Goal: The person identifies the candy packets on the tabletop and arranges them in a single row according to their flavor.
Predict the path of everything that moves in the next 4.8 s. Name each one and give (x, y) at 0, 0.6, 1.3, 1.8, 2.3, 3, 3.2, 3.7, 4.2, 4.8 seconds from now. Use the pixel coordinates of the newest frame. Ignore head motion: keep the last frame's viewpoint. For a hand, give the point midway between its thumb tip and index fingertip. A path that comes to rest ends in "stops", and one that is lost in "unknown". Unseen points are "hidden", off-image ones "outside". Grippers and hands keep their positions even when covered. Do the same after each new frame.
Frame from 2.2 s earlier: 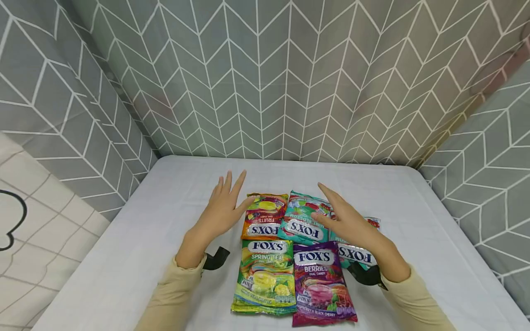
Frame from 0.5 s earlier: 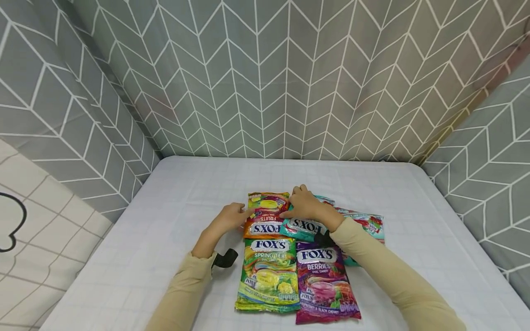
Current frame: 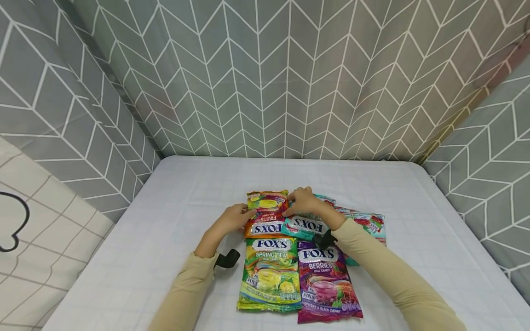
orange Fox's Fruits candy packet: (267, 214) (262, 210) (262, 196) (273, 198) (278, 201) (278, 200) (278, 201) (278, 202) stops
left hand: (250, 212) (246, 201) (244, 189) (258, 194) (262, 197) (262, 198) (262, 200) stops
right hand: (283, 208) (275, 200) (274, 187) (288, 192) (293, 191) (293, 192) (293, 192) (293, 193) (292, 195) (291, 197)

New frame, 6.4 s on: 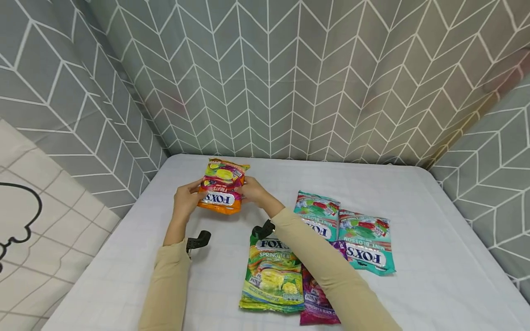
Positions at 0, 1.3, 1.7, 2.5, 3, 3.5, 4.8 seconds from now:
orange Fox's Fruits candy packet: (223, 186) (215, 195) stops
left hand: (200, 186) (193, 196) (196, 191) (271, 210) (288, 222) (292, 219) (290, 211)
right hand: (232, 185) (224, 198) (229, 194) (296, 204) (321, 219) (330, 230) (325, 207)

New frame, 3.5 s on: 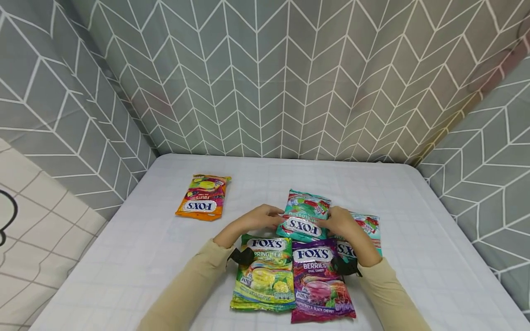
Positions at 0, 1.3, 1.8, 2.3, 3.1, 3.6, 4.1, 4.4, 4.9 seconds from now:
teal Fox's Mint Blossom candy packet: (304, 216) (298, 210) (290, 203) (286, 201) stops
left hand: (284, 218) (282, 209) (271, 199) (266, 198) stops
right hand: (321, 227) (316, 204) (307, 199) (303, 198) (302, 201) (305, 208) stops

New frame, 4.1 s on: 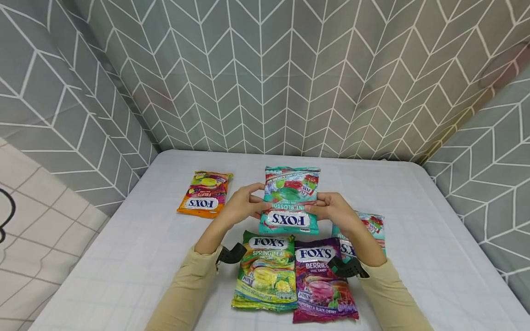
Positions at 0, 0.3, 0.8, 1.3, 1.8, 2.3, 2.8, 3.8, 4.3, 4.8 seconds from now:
teal Fox's Mint Blossom candy packet: (290, 201) (290, 201) (290, 201) (287, 202) (268, 194) (246, 190) (244, 193) (247, 197) stops
left hand: (268, 196) (269, 197) (267, 197) (263, 197) (245, 189) (226, 183) (230, 191) (232, 197) (230, 195) (249, 194)
right hand: (314, 209) (314, 209) (313, 210) (308, 211) (286, 201) (256, 192) (253, 195) (258, 198) (260, 195) (265, 200)

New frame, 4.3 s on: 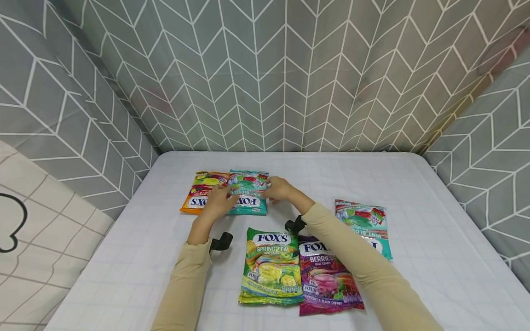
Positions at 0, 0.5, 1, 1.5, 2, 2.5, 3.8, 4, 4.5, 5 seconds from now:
teal Fox's Mint Blossom candy packet: (363, 228) (363, 228) (363, 228) (363, 228) (361, 231) (362, 232) (358, 205) (347, 198) (310, 200) (299, 199)
left hand: (232, 191) (249, 189) (303, 203) (335, 217) (341, 222) (341, 225) (338, 196) (325, 188) (288, 189) (277, 189)
right hand: (261, 190) (266, 194) (295, 203) (335, 213) (371, 223) (381, 229) (376, 201) (363, 196) (326, 194) (314, 194)

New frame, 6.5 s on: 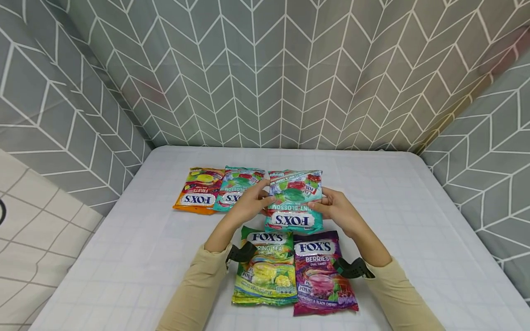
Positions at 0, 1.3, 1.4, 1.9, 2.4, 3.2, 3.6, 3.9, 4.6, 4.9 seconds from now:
teal Fox's Mint Blossom candy packet: (294, 201) (280, 191) stops
left hand: (272, 190) (265, 185) (265, 186) (266, 187) (266, 188) (266, 190) (265, 188) (263, 193) (238, 242) (242, 250)
right hand: (308, 197) (290, 189) (290, 190) (295, 186) (292, 189) (292, 189) (296, 191) (296, 200) (296, 246) (292, 251)

